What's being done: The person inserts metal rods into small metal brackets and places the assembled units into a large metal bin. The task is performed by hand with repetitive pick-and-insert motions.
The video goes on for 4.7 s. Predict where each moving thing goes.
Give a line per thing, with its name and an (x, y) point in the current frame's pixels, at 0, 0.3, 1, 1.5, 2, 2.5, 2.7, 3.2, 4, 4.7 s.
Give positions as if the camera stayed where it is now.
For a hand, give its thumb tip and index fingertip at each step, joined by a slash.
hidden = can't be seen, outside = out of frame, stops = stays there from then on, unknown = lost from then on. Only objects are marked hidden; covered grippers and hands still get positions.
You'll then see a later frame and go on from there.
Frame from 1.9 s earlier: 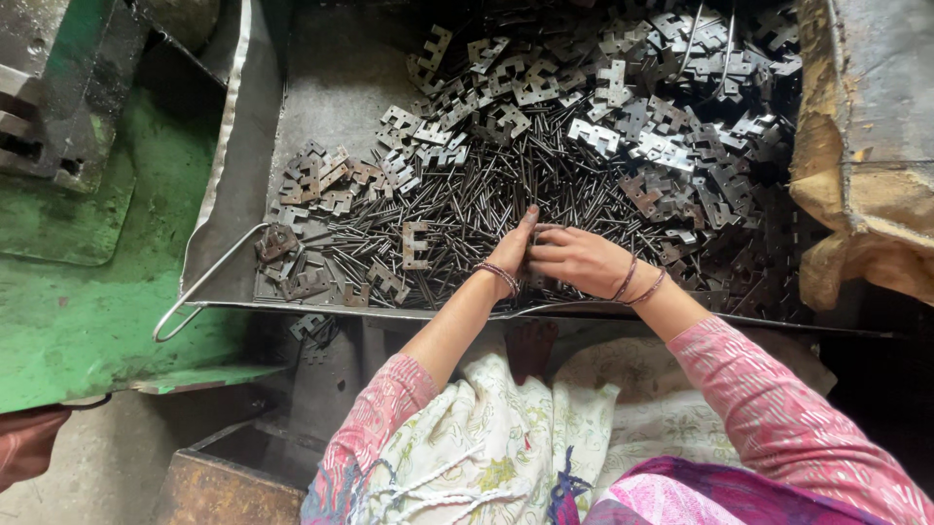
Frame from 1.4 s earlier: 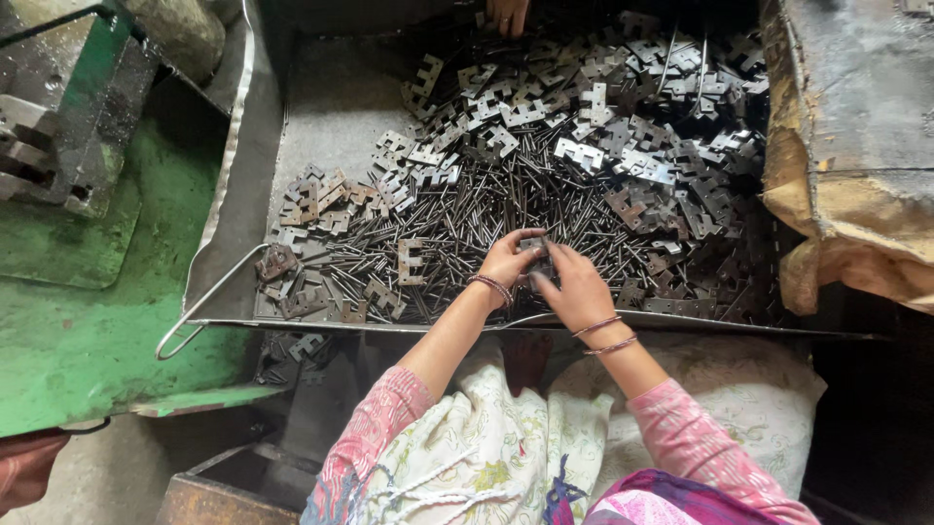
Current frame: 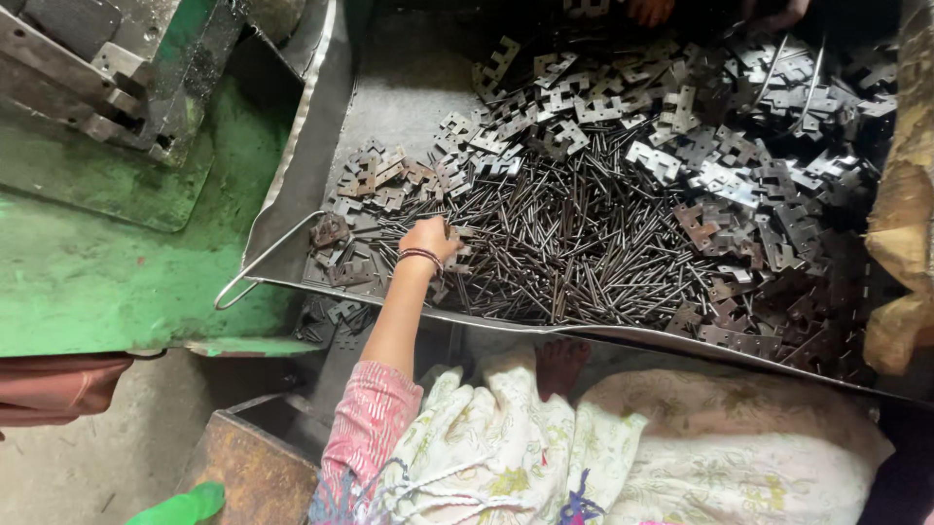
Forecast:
tarnished notched hinge plate: (457, 249) (453, 239) (530, 241) (602, 242) (589, 262) (585, 253) (581, 252) (576, 251) (575, 251) (570, 241)
thin steel rod: hidden hidden hidden (633, 258) (604, 251) (588, 241) (585, 243) (580, 239) (582, 240) hidden
notched steel hinge plate: hidden hidden hidden hidden hidden hidden (672, 214) (661, 208) (644, 232) (578, 241)
left hand: (454, 245)/(440, 233) (459, 245)/(460, 231) (553, 258)/(558, 259) (594, 244)/(601, 235) (575, 242)/(581, 238) (564, 237)/(571, 231) (563, 238)/(569, 230) stops

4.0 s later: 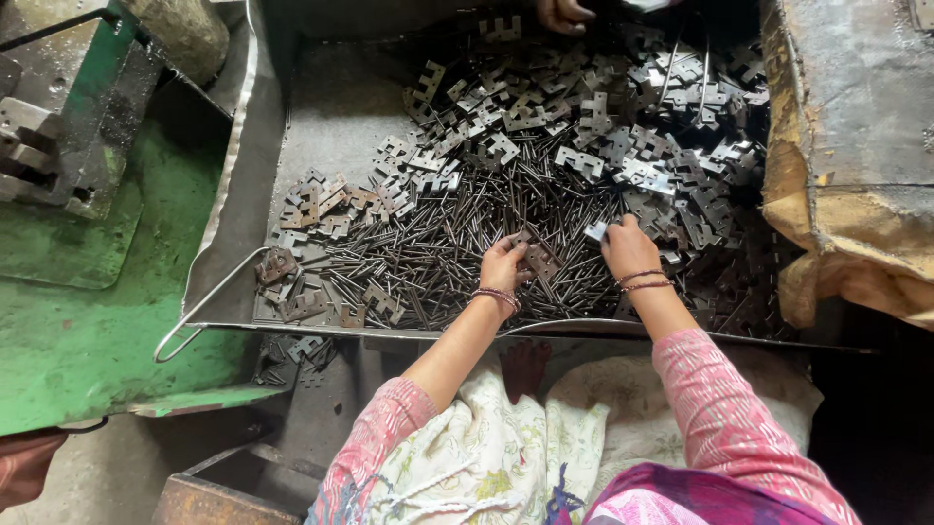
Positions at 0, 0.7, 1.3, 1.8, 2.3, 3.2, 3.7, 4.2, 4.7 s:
notched steel hinge plate: (598, 232) (537, 247) (540, 252) hidden hidden hidden hidden hidden hidden
left hand: (523, 244)/(529, 237) (516, 247)/(528, 236) (524, 245)/(535, 236) (511, 247)/(518, 239) (386, 290)/(392, 275) (373, 267)/(374, 267) (447, 212)/(456, 203) (493, 187)/(512, 168) (509, 205)/(510, 204)
right hand: (601, 242)/(611, 237) (537, 264)/(546, 247) (544, 272)/(552, 237) unknown

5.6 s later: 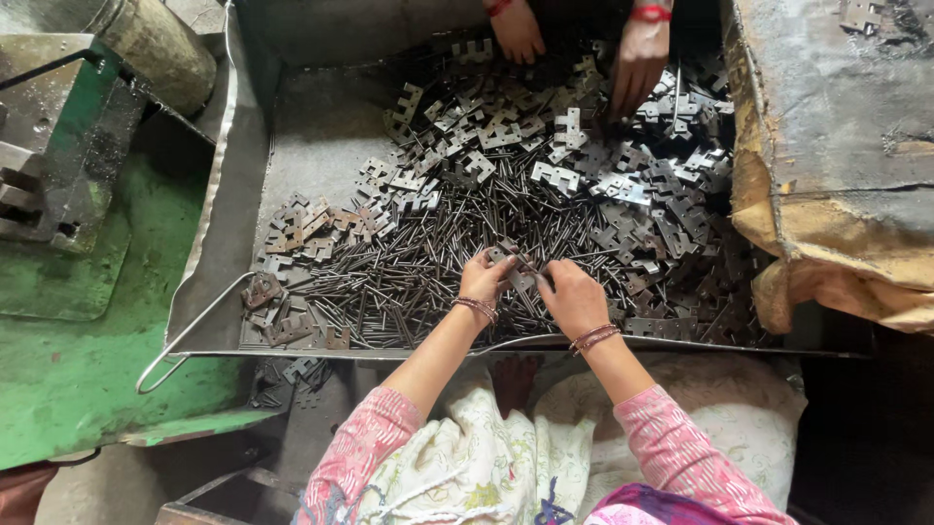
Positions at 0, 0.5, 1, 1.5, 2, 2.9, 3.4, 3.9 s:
dark notched hinge plate: hidden hidden (619, 209) (608, 221) (513, 262) (532, 256) hidden hidden
left hand: (512, 257)/(511, 251) (510, 258)/(507, 248) (507, 261)/(505, 251) (505, 260)/(502, 248) (490, 246)/(503, 252) (513, 248)/(524, 246) (352, 250)/(353, 247) (297, 282)/(279, 273)
right hand: (539, 276)/(549, 275) (552, 270)/(565, 268) (630, 217)/(631, 208) (612, 236)/(625, 219) (507, 279)/(524, 266) (537, 272)/(538, 249) unknown

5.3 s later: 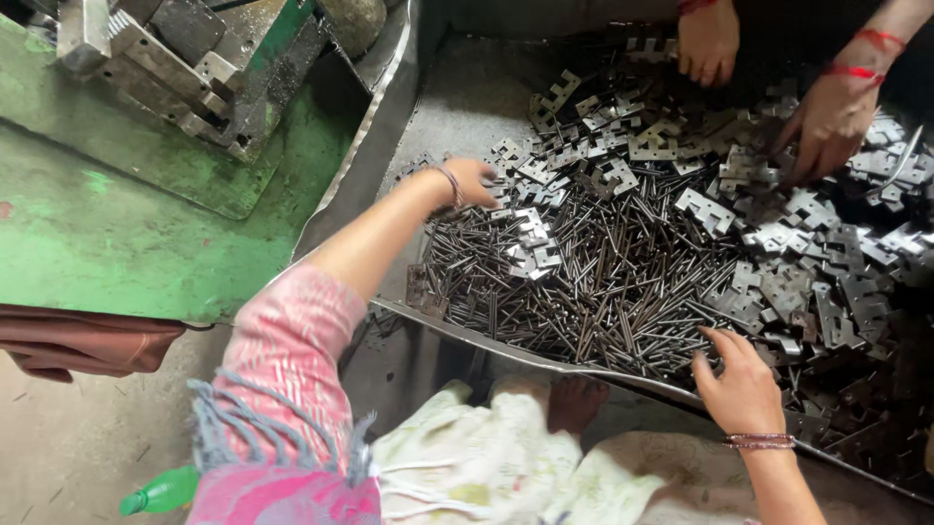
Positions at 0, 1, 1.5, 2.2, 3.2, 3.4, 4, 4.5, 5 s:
bunch of rusty and shiny hinge plates: (504, 226) (518, 226) (538, 224) stops
left hand: (496, 208)/(497, 177) (495, 204)/(474, 186) (558, 239)/(544, 229) (462, 215)/(444, 202) (434, 290)/(422, 256) (454, 308)/(418, 253) (419, 274)/(407, 266) (510, 225)/(520, 212) (615, 249)/(609, 226)
right hand: (695, 355)/(705, 330) (684, 361)/(695, 337) (688, 356)/(699, 333) (697, 354)/(706, 333) (695, 346)/(702, 327) (694, 347)/(701, 328) (686, 344)/(695, 325) (684, 343)/(694, 326) (684, 336)/(689, 321)

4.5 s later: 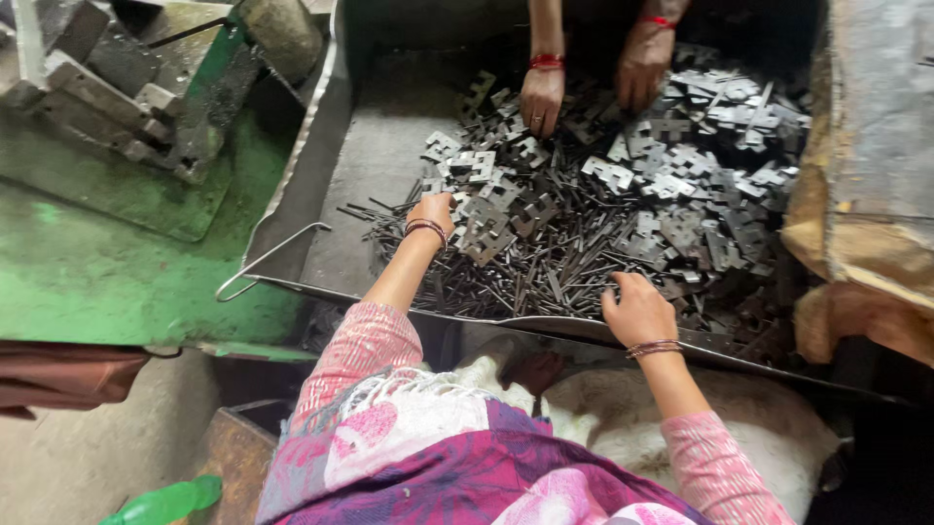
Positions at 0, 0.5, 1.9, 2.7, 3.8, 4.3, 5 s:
grey notched hinge plate: hidden hidden (534, 200) (553, 269) (554, 272) (552, 275) (550, 248)
dark notched hinge plate: hidden hidden hidden (651, 223) (572, 262) (564, 272) (561, 253)
left hand: (448, 213)/(456, 201) (544, 221)/(536, 202) (542, 207)/(539, 181) (562, 260)/(558, 254) (546, 242)/(562, 249) (550, 242)/(569, 255) (548, 238)/(556, 222)
right hand: (608, 289)/(616, 274) (606, 283)/(610, 270) (610, 280)/(614, 268) (646, 244)/(648, 241) (584, 258)/(580, 244) (580, 279)/(560, 263) (559, 270)/(578, 236)

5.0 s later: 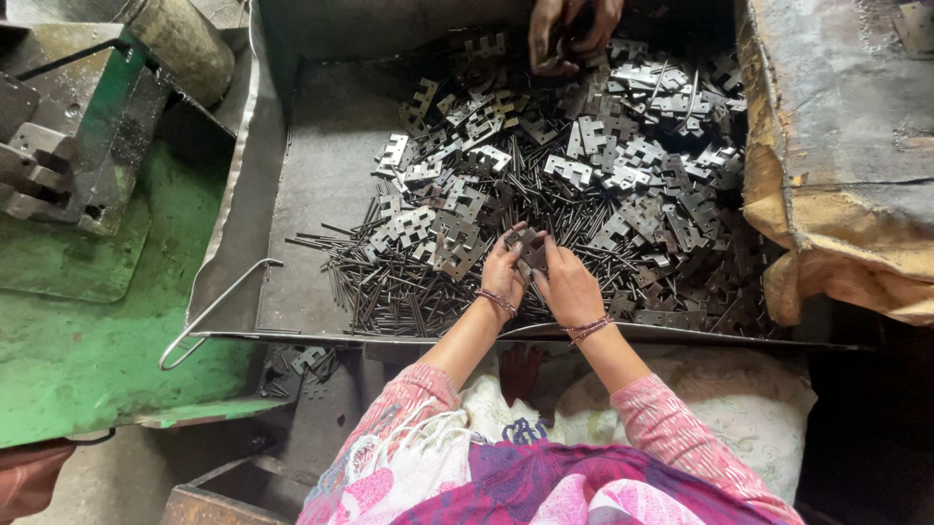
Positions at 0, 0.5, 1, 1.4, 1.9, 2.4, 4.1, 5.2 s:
grey notched hinge plate: (522, 251) (527, 260) (526, 266) (527, 269) (528, 263) (517, 254) hidden outside
dark notched hinge plate: (534, 255) (543, 254) (536, 266) (536, 271) (537, 264) (524, 257) hidden outside
thin steel rod: (525, 241) (532, 247) (543, 236) (546, 236) (535, 250) hidden hidden hidden
left hand: (519, 241)/(524, 224) (523, 252)/(529, 230) (524, 244)/(525, 234) (524, 246)/(523, 235) (519, 246)/(521, 236) (496, 234)/(523, 229) (486, 219)/(494, 214) (518, 241)/(522, 239)
right hand: (536, 273)/(550, 237) (551, 267)/(556, 239) (561, 257)/(562, 238) (563, 257)/(563, 240) (553, 272)/(553, 254) (533, 286)/(536, 260) unknown

